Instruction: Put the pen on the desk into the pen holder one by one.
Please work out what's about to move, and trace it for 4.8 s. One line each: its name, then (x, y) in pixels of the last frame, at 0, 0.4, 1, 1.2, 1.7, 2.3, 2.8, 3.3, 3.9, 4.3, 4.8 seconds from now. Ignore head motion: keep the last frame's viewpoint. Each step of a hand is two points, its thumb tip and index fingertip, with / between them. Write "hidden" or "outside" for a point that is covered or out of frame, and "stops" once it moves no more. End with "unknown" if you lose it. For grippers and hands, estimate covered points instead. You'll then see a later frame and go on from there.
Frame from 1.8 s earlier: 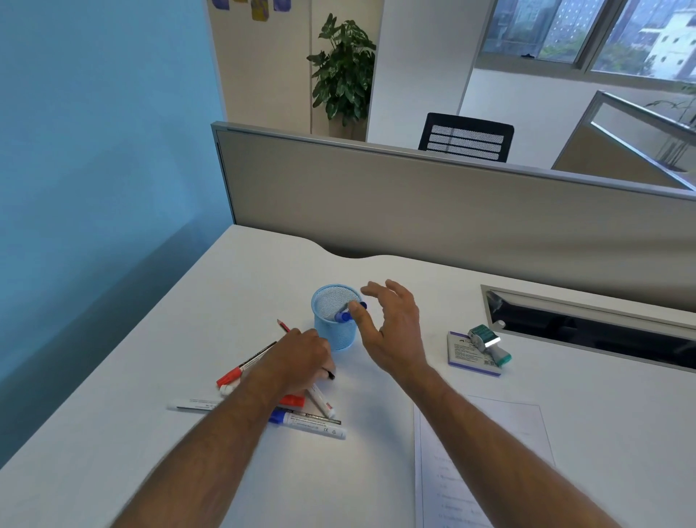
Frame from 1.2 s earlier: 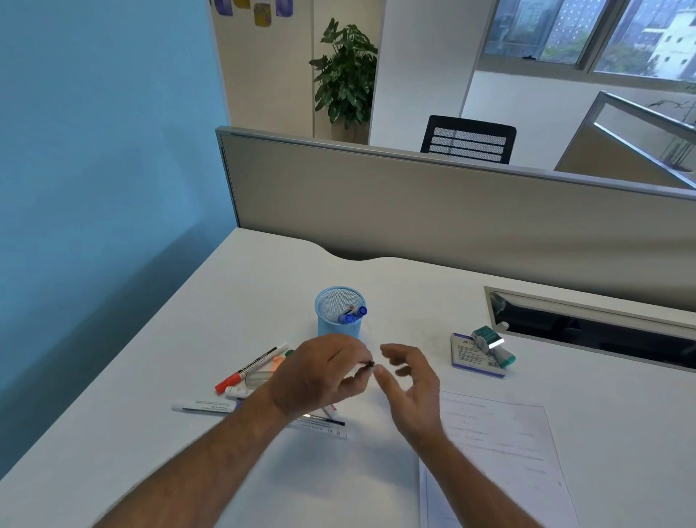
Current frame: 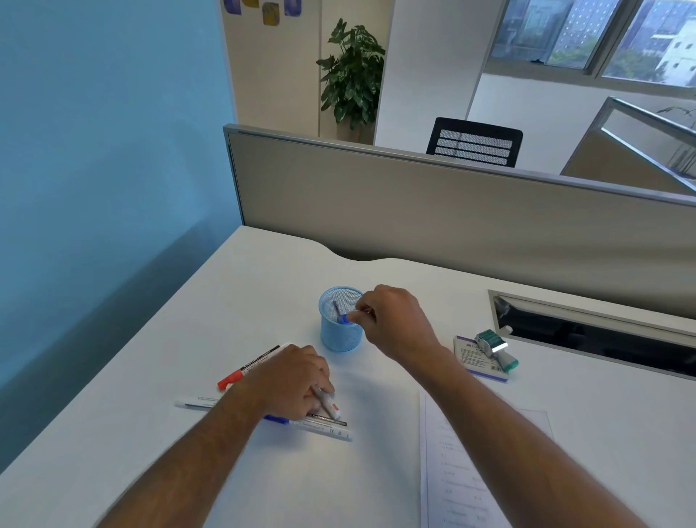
red pencil: (372, 306) (367, 309) (359, 313) stops
white marker with green cap: (324, 400) (337, 373) (361, 333) (370, 313) (368, 296) (345, 317) (357, 305) (353, 312) (348, 318) stops
slim marker with red cap: (252, 367) (252, 367) (252, 367) (252, 367) (252, 367) (252, 367) (269, 355) (262, 344) (313, 319) (360, 295) (342, 308)
white marker with red cap: (274, 398) (274, 398) (274, 398) (274, 398) (274, 398) (274, 398) (274, 398) (274, 398) (274, 398) (285, 397) (289, 386)
left hand: (325, 399)/(336, 390) (343, 375)/(338, 369) (340, 354)/(329, 341) (289, 337)/(287, 331) (319, 330)/(310, 321) (358, 320)/(341, 286) (274, 359)/(269, 351) (274, 334)/(271, 307) (314, 330)/(313, 329) (298, 402)/(298, 385) (310, 395)/(306, 382)
right hand: (350, 312)/(363, 314) (349, 315)/(369, 295) (366, 330)/(379, 310) (381, 307)/(396, 289) (396, 291)/(411, 284) (341, 342)/(352, 317) (363, 312)/(360, 274) (352, 322)/(348, 304) (307, 351)/(304, 342) (380, 288)/(382, 276) (350, 307)/(350, 301)

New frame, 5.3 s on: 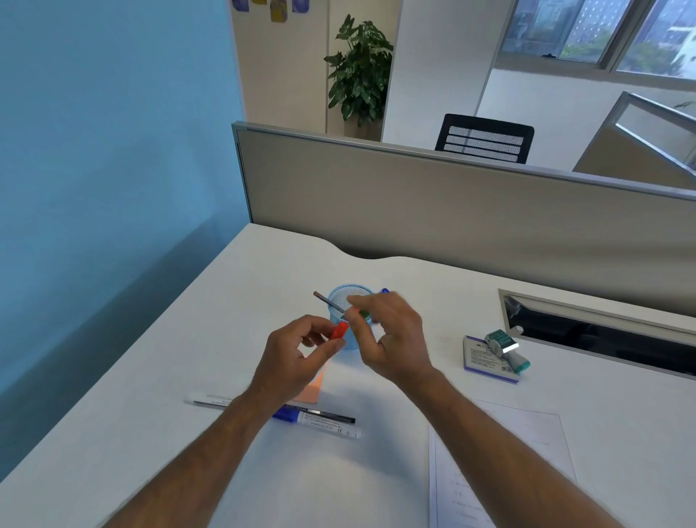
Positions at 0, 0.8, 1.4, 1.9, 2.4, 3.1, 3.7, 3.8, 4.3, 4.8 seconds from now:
white marker with red cap: (329, 339) (366, 306) stops
white marker with blue cap: (318, 424) (318, 424) (333, 423) (346, 393) (346, 365) (359, 308) (361, 319) stops
white marker with blue cap: (219, 401) (219, 401) (219, 401) (219, 401) (219, 401) (241, 407) (254, 386) (267, 370) (333, 366) (359, 309)
left hand: (341, 340)/(338, 331) (329, 426)/(329, 397) (333, 424)/(329, 413) (354, 380)/(350, 367) (339, 343)/(326, 338) (243, 417)/(233, 387) (258, 403)/(258, 387) (272, 387)/(272, 371) (342, 391)/(331, 367) (327, 426)/(322, 401)
right hand: (354, 314)/(354, 303) (377, 297)/(378, 290) (363, 322)/(363, 311) (379, 343)/(379, 324) (353, 380)/(351, 360) (363, 312)/(367, 295) (368, 327)/(369, 311) (367, 327)/(368, 311) (338, 354)/(352, 327) (371, 305)/(378, 299)

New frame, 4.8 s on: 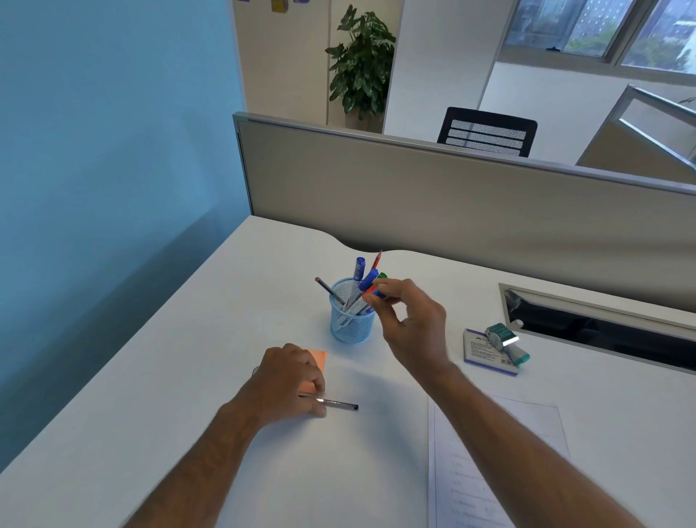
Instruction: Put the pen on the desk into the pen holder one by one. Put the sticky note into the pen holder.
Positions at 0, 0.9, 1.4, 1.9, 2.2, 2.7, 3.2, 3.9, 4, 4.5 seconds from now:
black and silver pencil: (312, 400) (337, 378) (341, 355) (363, 285) (348, 308) hidden hidden hidden (333, 300) (333, 300)
clear glue bottle with orange cap: (271, 375) (271, 375) (271, 375) (271, 375) (285, 376) (315, 346) (345, 319) (352, 294) (343, 301) (344, 307)
left hand: (327, 416)/(322, 392) (345, 340)/(336, 332) (333, 327)/(326, 335) (309, 383)/(301, 361) (297, 395)/(301, 369) (344, 367)/(329, 342) (338, 358)/(314, 332) (307, 367)/(277, 345) (306, 368)/(278, 345) (299, 353)/(293, 330)
right hand: (373, 298)/(379, 292) (373, 340)/(374, 314) (347, 360)/(343, 345) (374, 285)/(378, 262) (360, 306)/(355, 292) (342, 335)/(362, 313) (345, 319)/(362, 309) (345, 290)/(354, 294) (346, 288)/(353, 301) (344, 297)/(353, 305)

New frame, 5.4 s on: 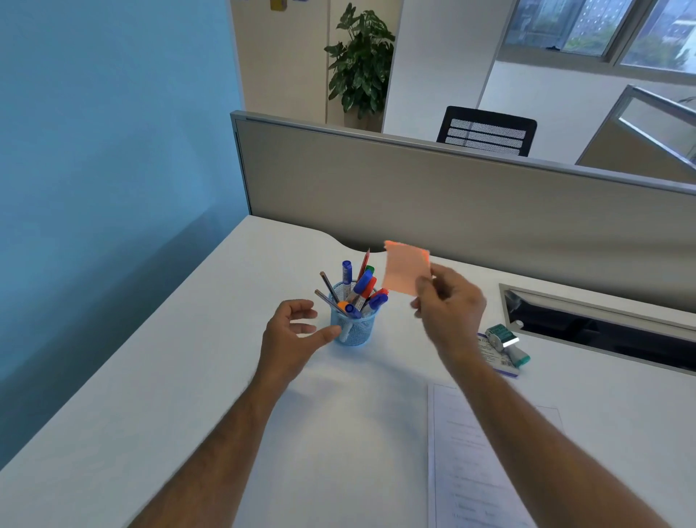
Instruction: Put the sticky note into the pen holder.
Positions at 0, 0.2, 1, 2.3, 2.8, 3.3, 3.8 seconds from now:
orange sticky note pad: (407, 268) (410, 276) (364, 281) (389, 262) (365, 273) (368, 289) (361, 291)
left hand: (338, 329)/(312, 307) (355, 328)/(320, 293) (358, 318)/(335, 294) stops
right hand: (425, 280)/(418, 267) (431, 275)/(419, 267) (371, 263)/(372, 282) (407, 260)/(402, 257) (379, 260)/(379, 262) (386, 285)/(382, 285) (368, 297)/(375, 299)

